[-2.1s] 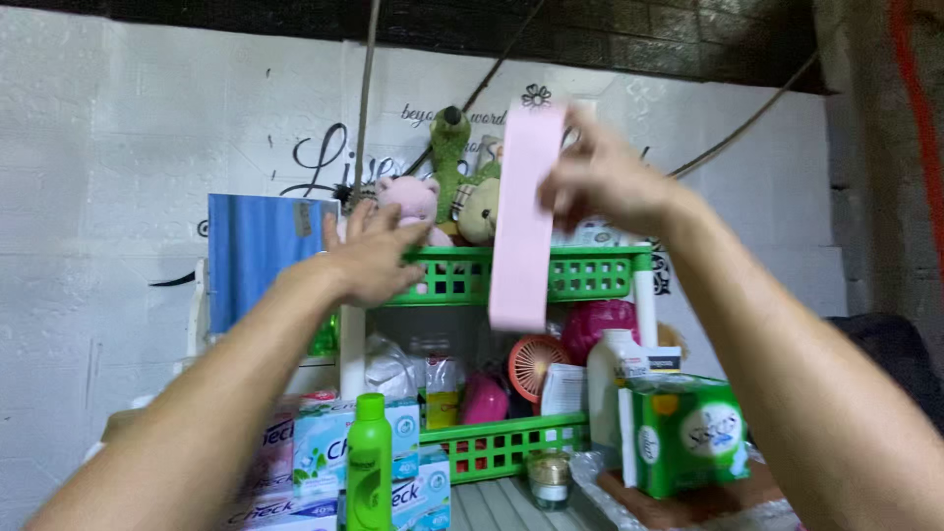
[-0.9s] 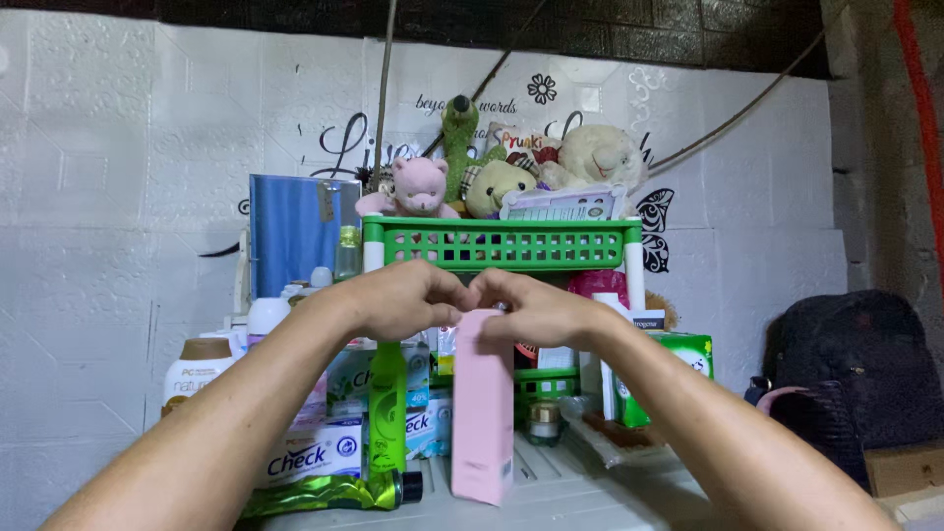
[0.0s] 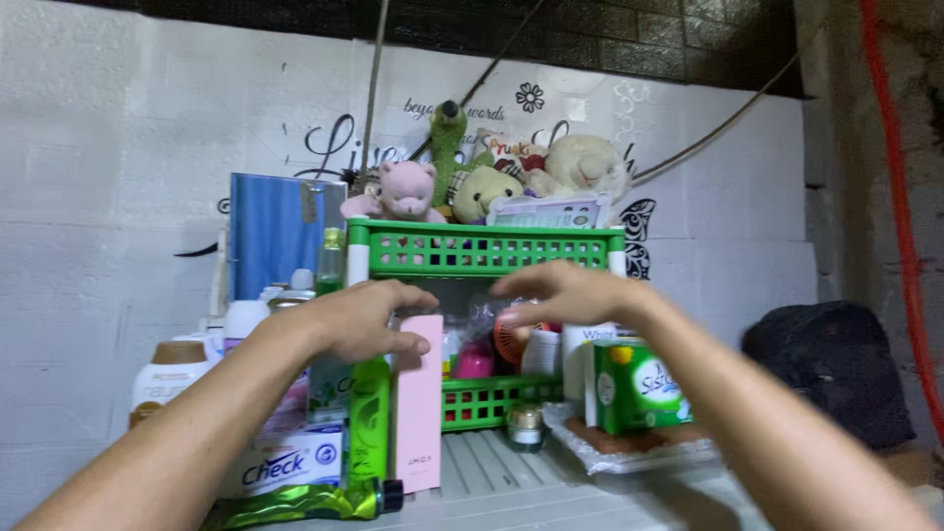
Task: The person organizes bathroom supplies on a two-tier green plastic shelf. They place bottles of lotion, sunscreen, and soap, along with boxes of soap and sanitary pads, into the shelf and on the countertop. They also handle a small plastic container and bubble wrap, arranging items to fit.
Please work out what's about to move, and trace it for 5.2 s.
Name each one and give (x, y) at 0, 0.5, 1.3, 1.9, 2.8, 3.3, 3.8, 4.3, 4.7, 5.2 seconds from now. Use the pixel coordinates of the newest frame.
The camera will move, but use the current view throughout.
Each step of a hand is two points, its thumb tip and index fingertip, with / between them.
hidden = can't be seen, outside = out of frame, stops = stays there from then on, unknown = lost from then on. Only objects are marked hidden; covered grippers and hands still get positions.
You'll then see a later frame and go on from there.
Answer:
tall pink box: (419, 403) (449, 400) (463, 414) (401, 269) (331, 389) (489, 311) (504, 309) (512, 310) (507, 329) (465, 325)
green Sisters sanitary pad pack: (643, 386) (654, 383) (646, 328) (529, 358) (481, 460) (481, 460) (469, 446) (491, 437) (422, 247) (455, 416)
left hand: (419, 351)/(432, 300) (409, 355)/(440, 309) (438, 359)/(418, 304) (360, 214)/(363, 159) (313, 275)/(321, 232) (388, 276)/(385, 223) (435, 464)/(407, 388) (441, 495)/(396, 449) (332, 286)/(264, 269) (409, 415)/(359, 382)
right hand: (509, 324)/(498, 289) (675, 396)/(637, 344) (673, 347)/(648, 278) (557, 376)/(534, 316) (447, 337)/(425, 305) (471, 251)/(478, 214) (485, 286)/(493, 243) (498, 284)/(498, 252) (495, 272)/(494, 262) (464, 326)/(460, 309)

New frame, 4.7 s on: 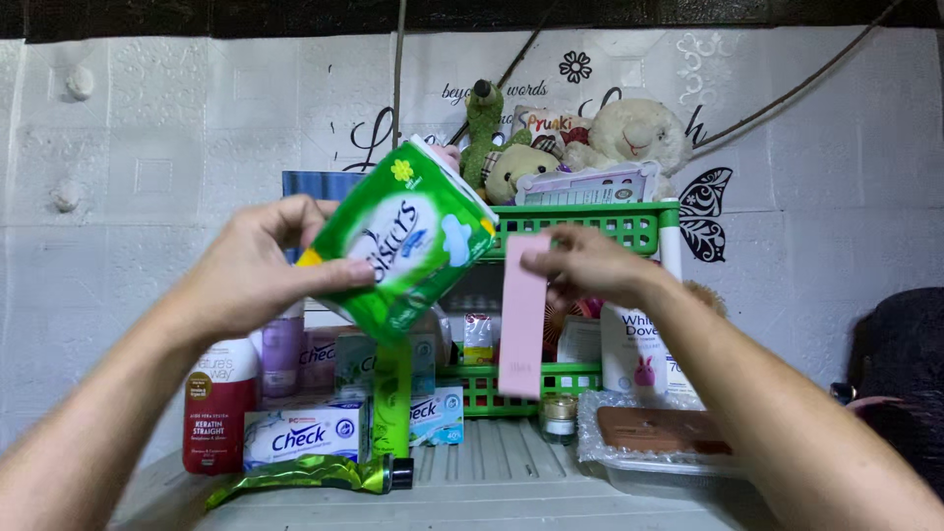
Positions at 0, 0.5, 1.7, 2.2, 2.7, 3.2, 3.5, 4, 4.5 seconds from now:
tall pink box: (524, 316) (488, 312) (506, 332) stops
green Sisters sanitary pad pack: (398, 239) (456, 396) (501, 427) stops
small glass jar with gold lid: (559, 416) (559, 416) (476, 417) (427, 464) (455, 464) (444, 470) stops
White Dove powder bottle: (634, 351) (634, 351) (634, 351) (634, 351) (634, 351) (667, 345) (647, 240) (712, 310) hidden
left hand: (359, 277)/(301, 264) (436, 396)/(393, 364) (392, 399)/(398, 338) (409, 485)/(414, 419) (454, 495)/(467, 432) (407, 360)/(409, 315) (510, 292)/(494, 228) (572, 271)/(585, 291) (593, 324)/(567, 295)
right hand: (529, 260)/(533, 250) (505, 315)/(504, 298) (493, 411)/(474, 378) (436, 476)/(430, 448) (605, 281)/(645, 229) (614, 331)/(621, 267) (604, 207)/(630, 138) (601, 134)/(580, 137) (566, 184)/(587, 131)

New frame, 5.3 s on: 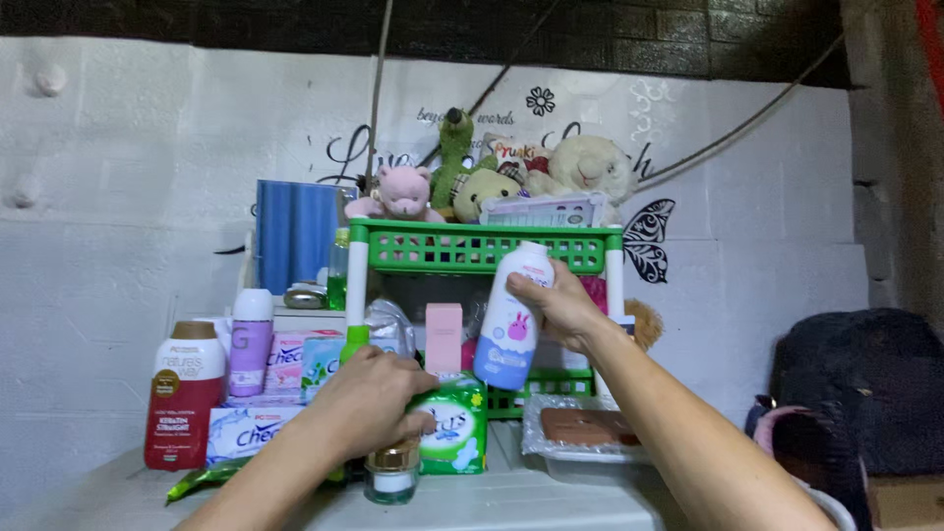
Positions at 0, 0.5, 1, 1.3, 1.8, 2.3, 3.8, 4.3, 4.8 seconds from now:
White Dove powder bottle: (513, 316) (494, 369) (500, 314) stops
Neutrogena sunscreen tube: (619, 336) (619, 336) (619, 336) (648, 358) (664, 280) (579, 369) (530, 392) stops
brown phone case: (587, 426) (587, 426) (587, 426) (587, 426) (587, 426) (587, 426) (683, 432) (660, 421) (650, 387)
bubble wrap pouch: (568, 444) (568, 444) (568, 444) (568, 444) (568, 444) (568, 444) (724, 462) (707, 469) (700, 460)
clear plastic container: (593, 468) (593, 468) (593, 468) (593, 468) (593, 468) (593, 468) (714, 479) hidden hidden
left hand: (427, 425)/(433, 387) (428, 415)/(438, 386) (467, 417)/(468, 384) (605, 482)/(599, 423) (613, 440)/(582, 386) (515, 367)/(487, 327) (615, 454)/(621, 437) (621, 413)/(622, 394) (647, 510)/(634, 438)
right hand: (510, 282)/(517, 264) (495, 332)/(490, 317) (624, 294)/(626, 279) (621, 350)/(620, 317) (634, 242)/(634, 237) (535, 307)/(528, 298) (677, 424)/(671, 417) (666, 407)/(676, 380) (684, 401)/(638, 368)

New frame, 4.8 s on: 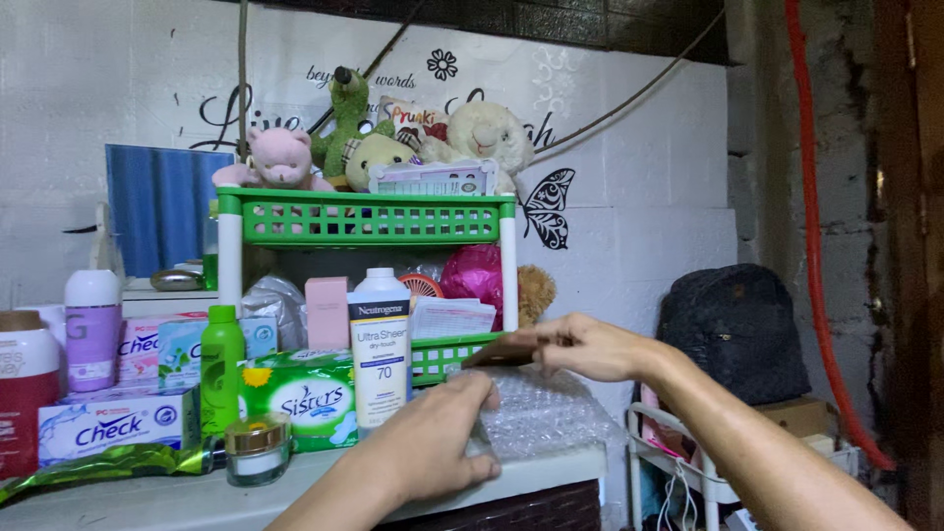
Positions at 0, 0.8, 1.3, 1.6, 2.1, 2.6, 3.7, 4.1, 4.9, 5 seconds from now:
brown phone case: (509, 353) (588, 271) (539, 323) (582, 259) outside outside outside outside outside outside
bubble wrap pouch: (538, 417) (511, 266) (476, 440) (411, 474) outside outside outside outside outside outside
left hand: (492, 468)/(488, 402) (451, 259)/(439, 266) (466, 356)/(422, 306) (420, 435)/(445, 367) (431, 467)/(450, 428) (404, 476)/(420, 449) (352, 487)/(337, 473) outside/(415, 483) outside outside
right hand: (539, 364)/(506, 336) (594, 282)/(577, 269) (581, 308)/(565, 291) (640, 265)/(655, 241) (519, 493)/(511, 420) outside outside outside outside outside

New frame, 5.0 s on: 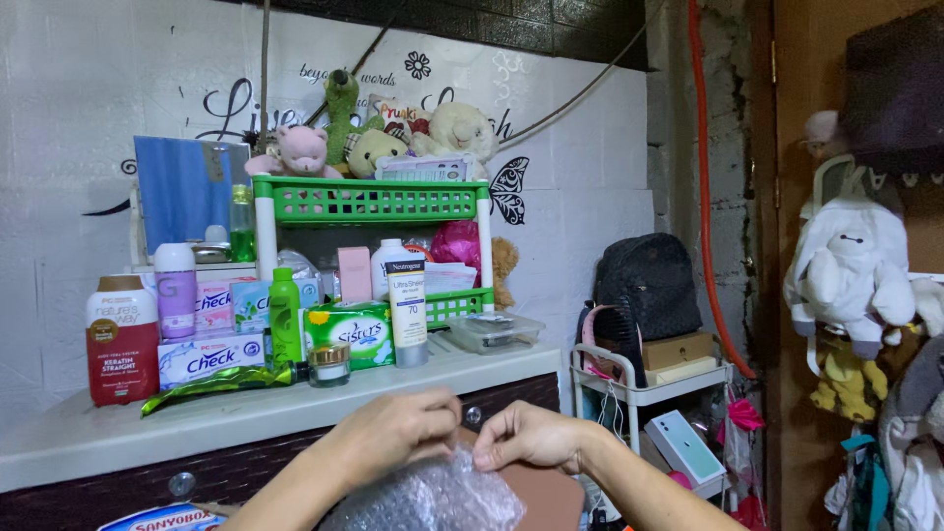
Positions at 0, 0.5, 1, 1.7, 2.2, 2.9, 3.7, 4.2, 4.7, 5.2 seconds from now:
brown phone case: (543, 499) (554, 492) (541, 469) (507, 476) (493, 447) (458, 474) (493, 425) (457, 291) (473, 379) (504, 349)
bubble wrap pouch: (428, 497) (474, 494) (445, 513) (448, 497) (469, 498) (448, 466) (484, 411) (454, 294) (469, 376) (502, 349)
clear plastic container: (494, 330) (494, 330) (494, 330) (494, 330) (494, 330) (494, 330) hidden hidden (486, 277) (492, 275)
left hand: (449, 454)/(440, 436) (447, 502)/(451, 475) (427, 525)/(437, 503) (468, 482)/(454, 467) (468, 497)/(441, 471) (466, 426)/(445, 409) (469, 394)/(470, 376) (434, 277)/(431, 258) (451, 357)/(458, 347) (492, 339)/(470, 320)
right hand: (479, 461)/(479, 464) (498, 470)/(495, 472) (548, 456)/(527, 436) (486, 460)/(478, 428) (504, 418)/(494, 414) (486, 403)/(479, 414) (508, 359)/(504, 321) (524, 334)/(516, 312) (532, 283)/(537, 275) (534, 276)/(540, 272)

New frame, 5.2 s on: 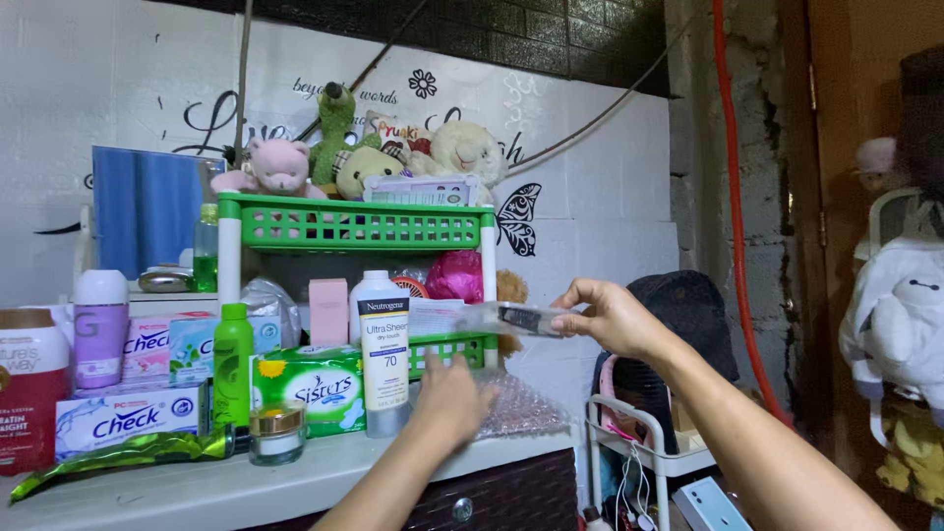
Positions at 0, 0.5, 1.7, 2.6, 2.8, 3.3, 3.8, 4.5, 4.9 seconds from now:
White Dove powder bottle: (370, 294) (370, 294) (370, 294) (370, 294) (370, 294) (370, 294) (370, 294) (402, 328) (410, 334)
Neutrogena sunscreen tube: (385, 363) (385, 363) (385, 363) (385, 363) (385, 363) (406, 323) (301, 284) (210, 245) (240, 247)
clear plastic container: (501, 319) (504, 355) (504, 375) (479, 372) stops
left hand: (501, 397)/(475, 371) (517, 431)/(486, 403) (514, 423)/(475, 345) (401, 313)/(389, 286) (327, 285)/(320, 246) (335, 297)/(327, 258) (324, 273)/(327, 262) (213, 244)/(210, 229) (250, 252)/(245, 233)
right hand: (553, 322)/(560, 316) (550, 359)/(555, 352) (546, 393)/(526, 341) (450, 338)/(443, 321) (394, 279)/(396, 252) (405, 274)/(406, 271) (363, 259)/(392, 221) (388, 310)/(393, 263) (392, 317)/(393, 267)

